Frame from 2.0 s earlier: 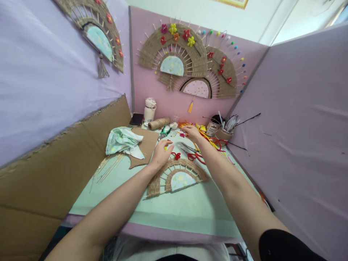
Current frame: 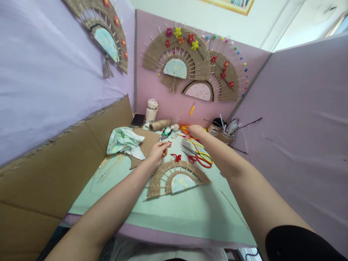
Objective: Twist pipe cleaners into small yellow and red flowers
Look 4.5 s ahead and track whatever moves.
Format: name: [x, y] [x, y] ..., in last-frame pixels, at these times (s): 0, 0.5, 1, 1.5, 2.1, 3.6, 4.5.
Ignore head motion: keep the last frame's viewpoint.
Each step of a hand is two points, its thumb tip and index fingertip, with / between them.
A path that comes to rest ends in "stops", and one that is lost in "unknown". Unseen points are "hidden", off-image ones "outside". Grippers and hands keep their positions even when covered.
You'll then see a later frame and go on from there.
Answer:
right hand: [190, 132]/[190, 132] [191, 130]/[193, 130] [179, 136]/[178, 138] [171, 148]/[170, 150] [169, 149]/[170, 152] [177, 146]/[173, 140] [179, 144]/[177, 145]

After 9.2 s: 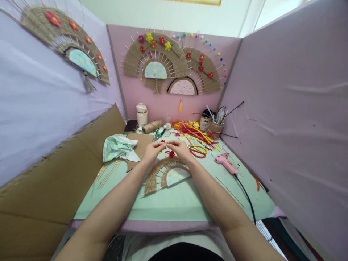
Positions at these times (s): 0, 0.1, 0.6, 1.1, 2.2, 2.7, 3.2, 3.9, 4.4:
red pipe cleaner flower with stem: [171, 154] [171, 154] [171, 154] [171, 154] [171, 154] [171, 154] [173, 153] [166, 143] [166, 144]
left hand: [167, 144]/[167, 145] [168, 145]/[167, 146] [168, 145]/[167, 146] [167, 146]/[168, 146] [167, 146]/[167, 146] [166, 143]/[165, 144] [171, 154]/[172, 153] [167, 147]/[166, 142] [166, 142]/[165, 143]
right hand: [167, 145]/[166, 144] [167, 144]/[166, 145] [168, 143]/[167, 145] [167, 144]/[166, 145] [168, 146]/[166, 149] [169, 144]/[168, 147] [173, 141]/[172, 143] [170, 146]/[167, 147] [169, 147]/[165, 147]

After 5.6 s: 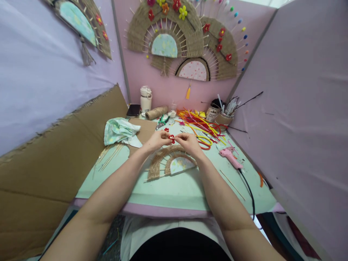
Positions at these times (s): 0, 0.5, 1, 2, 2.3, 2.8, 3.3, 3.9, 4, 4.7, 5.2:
left hand: [175, 141]/[172, 139] [175, 136]/[172, 135] [172, 131]/[168, 130] [176, 135]/[171, 128] [175, 135]/[171, 127] [175, 137]/[171, 130] [176, 137]/[173, 131] [175, 133]/[172, 129] [175, 133]/[172, 129] [173, 139]/[172, 136] [170, 136]/[167, 132]

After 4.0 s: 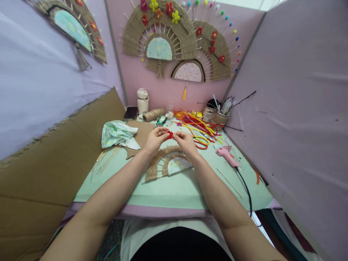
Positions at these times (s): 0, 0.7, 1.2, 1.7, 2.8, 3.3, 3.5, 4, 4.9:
left hand: [171, 134]/[168, 130] [170, 140]/[169, 137] [166, 137]/[164, 133] [169, 136]/[166, 133] [167, 139]/[166, 136] [168, 138]/[167, 135] stops

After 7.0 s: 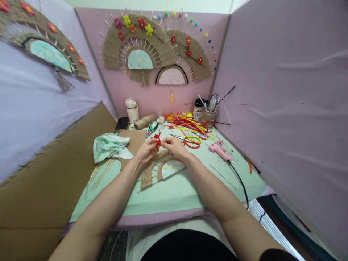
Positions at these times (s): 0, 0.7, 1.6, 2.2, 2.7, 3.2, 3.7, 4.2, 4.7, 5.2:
red pipe cleaner flower with stem: [158, 142] [156, 144] [158, 144] [160, 145] [163, 148] [156, 141] [156, 142] [162, 147] [155, 139] [156, 142]
right hand: [160, 144]/[162, 146] [160, 144]/[156, 142] [161, 142]/[162, 145] [162, 143]/[163, 145] [162, 145]/[164, 147] [161, 142]/[157, 141] [162, 143]/[158, 144] [163, 146]/[165, 147] [162, 140]/[163, 134] [160, 143]/[160, 145]

